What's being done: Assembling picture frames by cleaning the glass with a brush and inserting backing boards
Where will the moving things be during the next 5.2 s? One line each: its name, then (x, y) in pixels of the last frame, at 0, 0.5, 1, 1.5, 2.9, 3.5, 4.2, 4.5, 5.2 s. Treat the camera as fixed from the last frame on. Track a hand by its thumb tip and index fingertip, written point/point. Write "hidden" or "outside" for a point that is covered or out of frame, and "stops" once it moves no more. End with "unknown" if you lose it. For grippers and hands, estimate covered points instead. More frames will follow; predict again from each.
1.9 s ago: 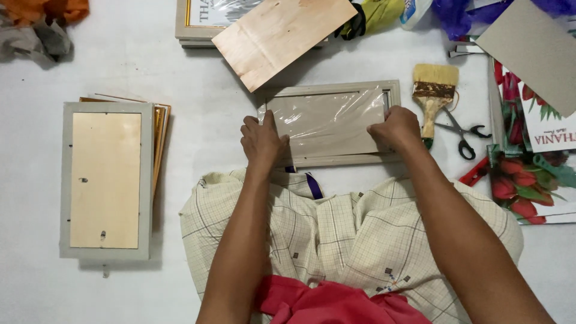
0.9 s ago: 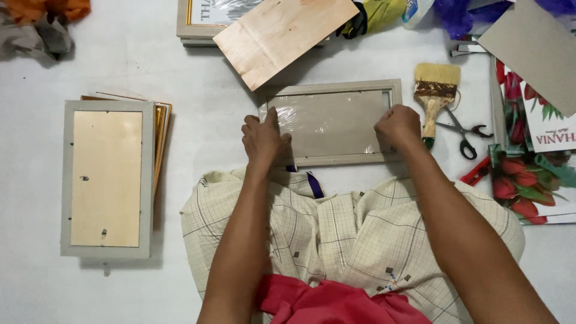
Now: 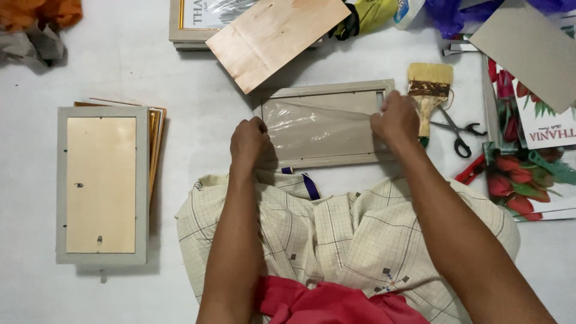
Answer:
plywood backing board with a dark knot: (278, 35) (278, 35) (278, 35) (278, 35) (283, 33) (273, 36) (298, 135) stops
grey cardboard insert sheet: (320, 125) (321, 125) (322, 124) (321, 124) (324, 127) (323, 128) (360, 134) (361, 130) (367, 124)
left hand: (265, 138)/(264, 132) (266, 136)/(265, 132) (262, 133)/(261, 128) (266, 138)/(265, 132) (243, 88)/(239, 91) (225, 87)/(220, 78) (226, 151)/(224, 140) (225, 151)/(224, 142) (244, 147)/(232, 153)
right hand: (378, 118)/(386, 111) (354, 143)/(354, 113) (342, 150)/(338, 115) (341, 150)/(338, 115) (363, 139)/(357, 110) (360, 135)/(358, 111) (372, 128)/(359, 110) (381, 127)/(364, 105) (388, 125)/(404, 120)

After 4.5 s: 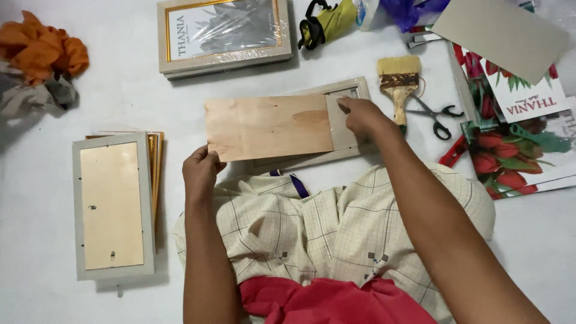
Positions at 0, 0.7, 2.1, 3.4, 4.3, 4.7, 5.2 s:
plywood backing board with a dark knot: (269, 127) (275, 129) (293, 129) (306, 127) stops
grey cardboard insert sheet: (340, 125) (346, 120) (349, 106) hidden hidden hidden hidden
left hand: (214, 153)/(214, 147) (232, 150)/(225, 158) (254, 152)/(240, 159) (253, 155)/(252, 146) (252, 149)/(251, 144) (251, 151)/(250, 142) (253, 145)/(241, 143)
right hand: (356, 120)/(340, 103) (365, 117)/(380, 112) (336, 130)/(372, 107) (362, 136)/(375, 109) (361, 136)/(377, 113) (362, 137)/(377, 115) (362, 141)/(376, 118)

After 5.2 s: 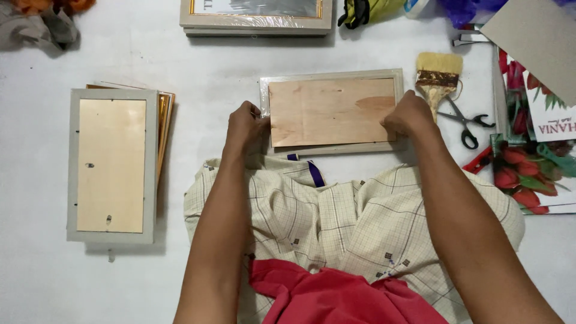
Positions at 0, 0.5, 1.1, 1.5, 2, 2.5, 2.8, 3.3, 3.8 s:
left hand: (271, 121)/(258, 117) (274, 119)/(259, 119) (273, 120)/(261, 119) (276, 126)/(265, 115) (276, 131)/(266, 131) (277, 131)/(271, 125) (280, 135)/(272, 121) (283, 134)/(273, 118) (282, 132)/(273, 129)
right hand: (389, 133)/(405, 110) (392, 130)/(407, 108) (389, 131)/(406, 107) (390, 127)/(408, 105) (406, 115)/(400, 105) (400, 119)/(400, 107) (391, 126)/(395, 123) (376, 141)/(399, 111) (378, 141)/(395, 112)

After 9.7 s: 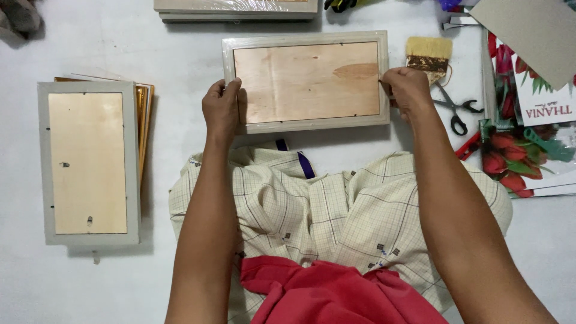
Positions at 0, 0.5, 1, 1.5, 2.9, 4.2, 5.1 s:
right hand: (382, 77)/(382, 77) (383, 79)/(384, 77) (382, 82)/(383, 77) (383, 81)/(384, 80) (385, 84)/(386, 78) (381, 89)/(380, 83) (372, 90)/(376, 90)

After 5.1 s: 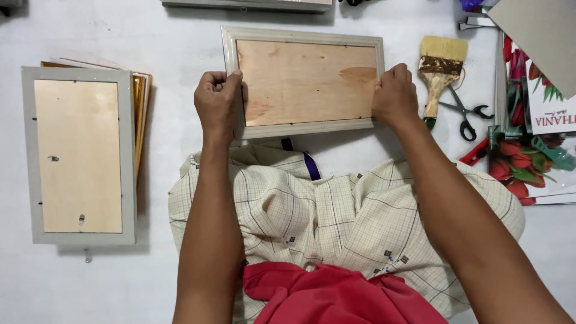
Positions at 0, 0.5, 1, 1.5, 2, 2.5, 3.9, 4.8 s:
left hand: (237, 72)/(230, 80) (243, 85)/(234, 84) (243, 87)/(239, 93) (241, 85)/(237, 89) (332, 105)/(332, 101) (321, 98)/(322, 100) (321, 105)/(329, 97) (228, 92)/(214, 92)
right hand: (379, 88)/(383, 88) (404, 72)/(400, 73) (394, 73)/(394, 67) (399, 65)/(399, 62) (337, 95)/(337, 88) (329, 98)/(328, 93) (333, 99)/(336, 101) (392, 90)/(387, 93)

